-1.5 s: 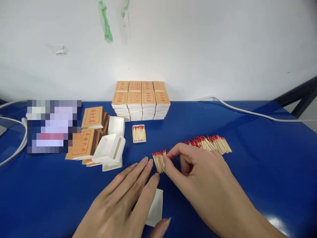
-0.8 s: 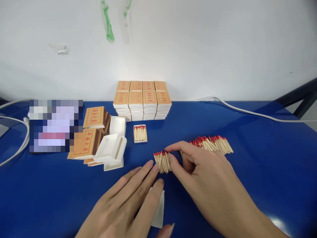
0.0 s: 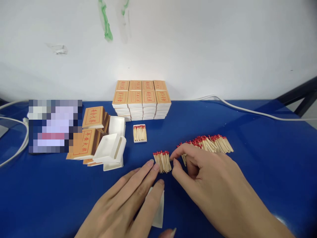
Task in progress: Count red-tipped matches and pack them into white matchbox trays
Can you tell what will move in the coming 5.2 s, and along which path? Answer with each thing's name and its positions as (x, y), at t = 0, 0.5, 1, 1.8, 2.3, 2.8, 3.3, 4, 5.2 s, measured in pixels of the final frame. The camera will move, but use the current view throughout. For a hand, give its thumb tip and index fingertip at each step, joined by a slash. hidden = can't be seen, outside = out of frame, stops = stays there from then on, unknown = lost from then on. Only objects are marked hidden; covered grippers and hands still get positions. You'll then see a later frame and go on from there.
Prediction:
left hand: (166, 217)/(162, 183) (165, 209)/(161, 180) (163, 207)/(160, 177) (160, 204)/(159, 177) (162, 208)/(160, 178) (162, 206)/(160, 177) (163, 207)/(162, 178) (164, 210)/(162, 178) (158, 210)/(158, 172)
right hand: (176, 158)/(178, 168) (183, 154)/(182, 157) (193, 160)/(188, 161) (192, 158)/(187, 159) (183, 145)/(193, 158) (166, 160)/(173, 173) (162, 157)/(171, 171) (164, 155)/(173, 168) (174, 157)/(179, 168)

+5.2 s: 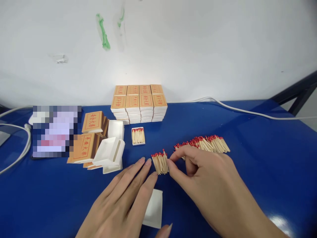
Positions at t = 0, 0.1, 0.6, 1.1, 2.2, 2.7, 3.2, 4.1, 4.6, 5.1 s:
white matchbox tray: (154, 208) (154, 208) (154, 208) (154, 208) (154, 208) (152, 211) (152, 215) (167, 209) stops
left hand: (157, 211)/(156, 173) (157, 212)/(156, 174) (155, 208)/(156, 173) (153, 208)/(157, 177) (153, 221)/(164, 189) (161, 208)/(163, 178) (166, 237)/(153, 193) (154, 221)/(162, 194) (158, 221)/(163, 183) (170, 234)/(163, 181)
right hand: (171, 159)/(177, 169) (168, 159)/(174, 171) (183, 154)/(182, 156) (176, 157)/(176, 163) (165, 166)/(172, 164) (166, 166)/(165, 164) (167, 169)/(163, 164) (187, 154)/(188, 160) (187, 153)/(188, 163) (181, 153)/(179, 158)

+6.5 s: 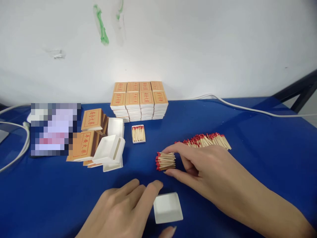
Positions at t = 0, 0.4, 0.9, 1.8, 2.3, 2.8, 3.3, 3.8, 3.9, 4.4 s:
white matchbox tray: (167, 208) (164, 199) (163, 193) (162, 191) (161, 191) (161, 191) (161, 191) (159, 186) (158, 184) (158, 183)
left hand: (170, 214)/(161, 184) (153, 202)/(156, 198) (157, 197)/(156, 189) (157, 196)/(153, 189) (157, 194)/(153, 192) (159, 195)/(153, 192) (159, 198)/(153, 194) (150, 192)/(154, 179) (149, 193)/(151, 178) (149, 191)/(152, 176)
right hand: (169, 167)/(168, 161) (167, 166)/(167, 163) (168, 165)/(168, 166) (166, 179)/(168, 183) (162, 188)/(167, 195) (161, 188)/(159, 193) (165, 180)/(164, 191) (170, 185)/(163, 193) (171, 184)/(161, 188) (173, 189)/(167, 195)

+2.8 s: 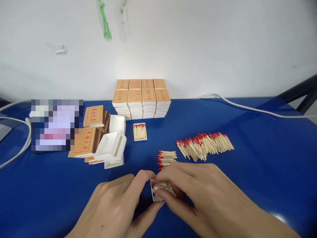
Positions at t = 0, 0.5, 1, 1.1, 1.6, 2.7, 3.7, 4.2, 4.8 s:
white matchbox tray: (162, 189) (162, 190) (159, 184) (159, 182) (158, 181) (161, 183) (166, 197) (165, 194) (163, 193)
left hand: (160, 193)/(154, 190) (160, 196)/(154, 192) (150, 190)/(155, 177) (150, 191)/(152, 176) (150, 189)/(153, 174) (154, 192)/(153, 179) (156, 200)/(155, 196) (157, 199)/(157, 191) (161, 197)/(156, 187)
right hand: (162, 186)/(160, 191) (166, 179)/(165, 190) (171, 183)/(164, 191) (172, 182)/(162, 186) (174, 187)/(168, 194) (177, 177)/(167, 180) (184, 175)/(169, 173) (186, 179)/(175, 177) (181, 197)/(180, 215)

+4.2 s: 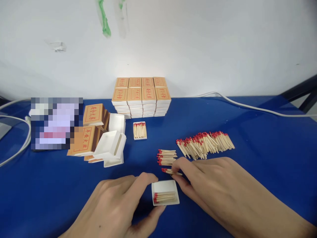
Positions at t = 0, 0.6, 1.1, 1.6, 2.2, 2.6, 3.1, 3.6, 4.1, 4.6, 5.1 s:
white matchbox tray: (165, 193) (163, 192) (163, 192) (164, 192) (165, 191) (169, 202) (165, 193) (164, 188) stops
left hand: (156, 197)/(157, 189) (161, 196)/(155, 186) (160, 197)/(155, 186) (163, 198)/(155, 187) (159, 197)/(154, 186) (157, 206)/(155, 197) (158, 198)/(154, 189) (156, 192)/(154, 183) (158, 192)/(156, 180) (158, 193)/(155, 183) (158, 195)/(156, 183)
right hand: (186, 178)/(175, 176) (180, 196)/(179, 213) (185, 193)/(178, 207) (178, 192)/(174, 203) (183, 179)/(175, 185) (181, 172)/(169, 163) (189, 178)/(174, 175) (195, 177)/(176, 177) (184, 192)/(176, 202) (186, 189)/(176, 201) (183, 189)/(177, 201)

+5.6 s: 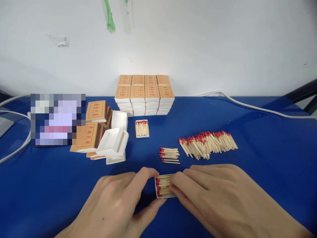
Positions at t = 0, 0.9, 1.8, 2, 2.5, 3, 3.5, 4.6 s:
right hand: (183, 184)/(181, 201) (187, 168)/(172, 157) (181, 163)/(173, 164) (186, 163)/(177, 168) (176, 161)/(174, 161) (177, 186)/(178, 192) (175, 191)/(180, 201) (175, 153)/(173, 152)

